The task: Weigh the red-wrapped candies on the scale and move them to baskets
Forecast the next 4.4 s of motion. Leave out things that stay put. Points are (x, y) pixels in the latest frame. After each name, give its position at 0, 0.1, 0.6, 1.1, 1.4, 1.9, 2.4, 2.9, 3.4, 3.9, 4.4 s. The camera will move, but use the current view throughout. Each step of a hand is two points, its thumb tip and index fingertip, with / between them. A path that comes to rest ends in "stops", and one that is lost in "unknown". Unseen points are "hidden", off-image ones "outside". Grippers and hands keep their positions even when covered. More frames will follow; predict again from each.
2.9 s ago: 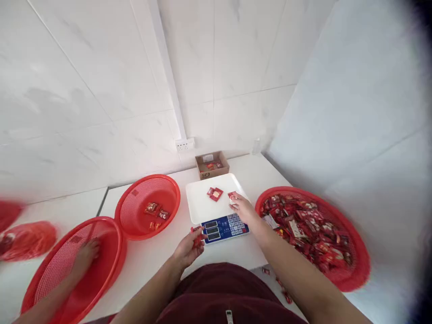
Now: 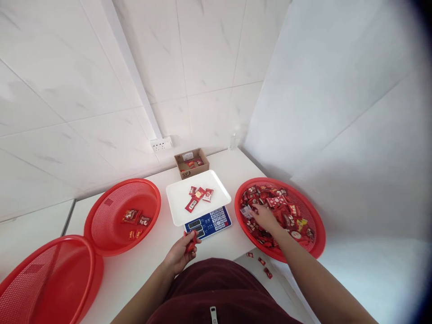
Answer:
white candy packet: (246, 212) (246, 212) (248, 215) (204, 201) (198, 198) stops
small dark red candy: hidden hidden hidden hidden hidden hidden (196, 227) (185, 195) stops
few small red candies: (191, 244) (193, 243) (191, 245) (192, 246) (187, 247) (191, 246) (188, 234) (185, 219) (180, 251) (186, 249) (200, 248)
left hand: (194, 230)/(197, 233) (197, 229)/(200, 232) (193, 232)/(196, 234) (196, 236)/(197, 239) (193, 235)/(193, 237) (196, 239)/(196, 247) (192, 220)/(192, 224) (191, 210)/(189, 209) (188, 251)/(186, 241) (195, 251)/(191, 240) (208, 251)/(206, 240)
right hand: (252, 210)/(251, 206) (248, 212)/(247, 207) (250, 212)/(251, 210) (211, 201)/(211, 195) (243, 207)/(243, 201) (246, 219)/(245, 216) (238, 223)/(240, 216) (238, 223)/(239, 216) (238, 224)/(240, 216) (238, 223)/(240, 216) (227, 228)/(225, 225)

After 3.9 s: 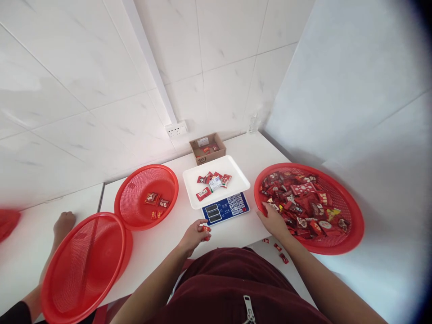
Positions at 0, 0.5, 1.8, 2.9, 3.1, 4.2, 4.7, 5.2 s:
small red plastic basket: (146, 197) (146, 197) (146, 197) (158, 221) (160, 224) (148, 186) stops
few small red candies: (205, 229) (218, 230) (234, 237) hidden hidden hidden hidden hidden
left hand: (213, 232)/(209, 222) (227, 233)/(224, 223) (239, 236)/(233, 245) unknown
right hand: (257, 209)/(259, 202) (246, 213)/(244, 210) (232, 226)/(245, 237) (264, 211)/(264, 207) (265, 212)/(264, 208) (265, 212)/(265, 210) (264, 212)/(263, 211) (263, 213)/(262, 212)

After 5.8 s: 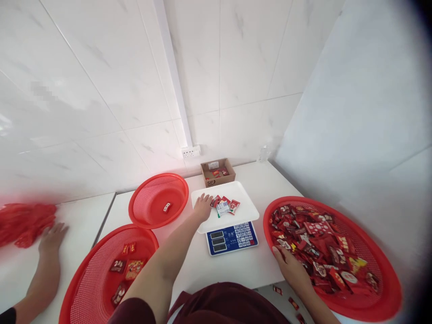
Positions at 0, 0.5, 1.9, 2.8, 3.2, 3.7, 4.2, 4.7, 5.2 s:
red and white square candy packet: (234, 206) (234, 206) (234, 206) (234, 206) (234, 206) (234, 206) (216, 200) (191, 204) (169, 207)
red candy packet with yellow center: hidden hidden (225, 205) (225, 205) (210, 196) (173, 199) stops
left hand: (209, 207)/(212, 198) (185, 199)/(187, 192) (219, 209)/(223, 205) (217, 205)/(219, 198) (207, 203)/(212, 199) (224, 209)/(224, 201) (213, 207)/(220, 205) (184, 212)/(181, 207) (210, 229)/(210, 224)
right hand: (274, 249)/(273, 249) (275, 248)/(273, 249) (275, 248)/(273, 249) (275, 248)/(272, 249) (275, 248)/(273, 249) (274, 249)/(272, 250) (275, 247)/(271, 247) (280, 245)/(276, 243) (298, 264)/(299, 260)

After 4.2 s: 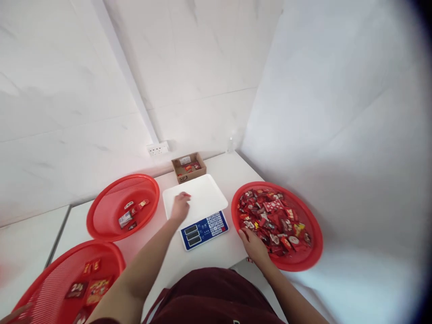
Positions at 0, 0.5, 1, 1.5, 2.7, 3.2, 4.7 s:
red and white square candy packet: (187, 197) (162, 205) (139, 213) stops
handful of red candy packets: hidden hidden hidden hidden (233, 229) (186, 224) (201, 242)
dark red and white candy packets: hidden hidden hidden hidden hidden (211, 203) (202, 197)
left hand: (184, 205)/(192, 201) (154, 216)/(152, 210) (183, 228)/(183, 222) (188, 234)/(188, 228) (229, 217)/(225, 208) (183, 216)/(185, 216) (206, 232)/(204, 233)
right hand: (241, 231)/(239, 230) (245, 228)/(243, 227) (260, 241)/(260, 237) (247, 233)/(243, 216) (228, 223)/(227, 221) (213, 190)/(212, 192) (262, 229)/(261, 222)

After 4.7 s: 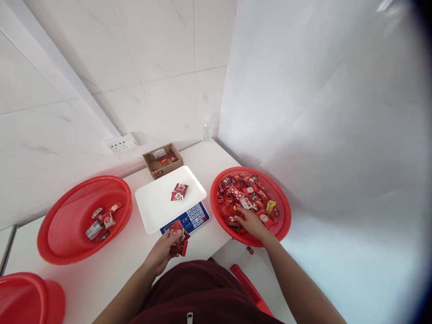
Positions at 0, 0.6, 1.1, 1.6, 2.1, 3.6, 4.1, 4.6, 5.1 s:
handful of red candy packets: (178, 240) (179, 240) (178, 242) (177, 242) (177, 240) (164, 251) (178, 241) (176, 245) (177, 246)
orange and red candy packet: hidden hidden hidden (240, 208) (249, 197) (170, 193) stops
left hand: (182, 229)/(182, 229) (184, 230)/(183, 231) (183, 233)/(182, 233) (181, 233)/(181, 233) (181, 231)/(180, 231) (167, 239)/(169, 238) (182, 232)/(180, 232) (181, 235)/(179, 237) (180, 235)/(180, 237)
right hand: (239, 213)/(238, 206) (248, 212)/(245, 208) (236, 215)/(236, 204) (236, 212)/(236, 208) (253, 200)/(252, 196) (207, 190)/(206, 187) (245, 226)/(241, 215) (240, 225)/(236, 217) (227, 201)/(227, 201)

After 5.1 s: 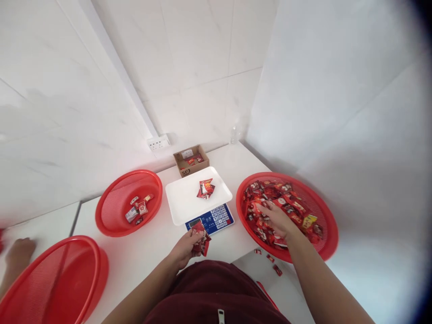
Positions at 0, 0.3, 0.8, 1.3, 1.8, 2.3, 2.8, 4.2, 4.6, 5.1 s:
handful of red candy packets: (200, 240) (195, 242) (188, 242) (197, 236) (196, 234) (199, 237) (200, 239) (197, 243) (208, 242) (214, 229)
small orange and white candy: (257, 207) (217, 199) (213, 200) stops
narrow dark red candy: hidden (224, 193) (209, 185) stops
dark red candy packet: hidden hidden hidden hidden hidden hidden (272, 212) (200, 203) (189, 203) (189, 203)
left hand: (205, 231)/(203, 233) (199, 232)/(199, 233) (192, 231)/(192, 232) (202, 227)/(200, 229) (201, 226)/(199, 227) (203, 229)/(201, 230) (204, 231)/(202, 233) (201, 234)/(201, 235) (216, 239)/(215, 234) (227, 252)/(234, 236)
right hand: (254, 206)/(254, 205) (217, 193)/(217, 191) (215, 192)/(215, 189) (265, 217)/(264, 211) (261, 223)/(258, 222) (268, 218)/(266, 209) (275, 214)/(274, 207) (211, 205)/(212, 199) (208, 230)/(203, 228) (221, 227)/(209, 235)

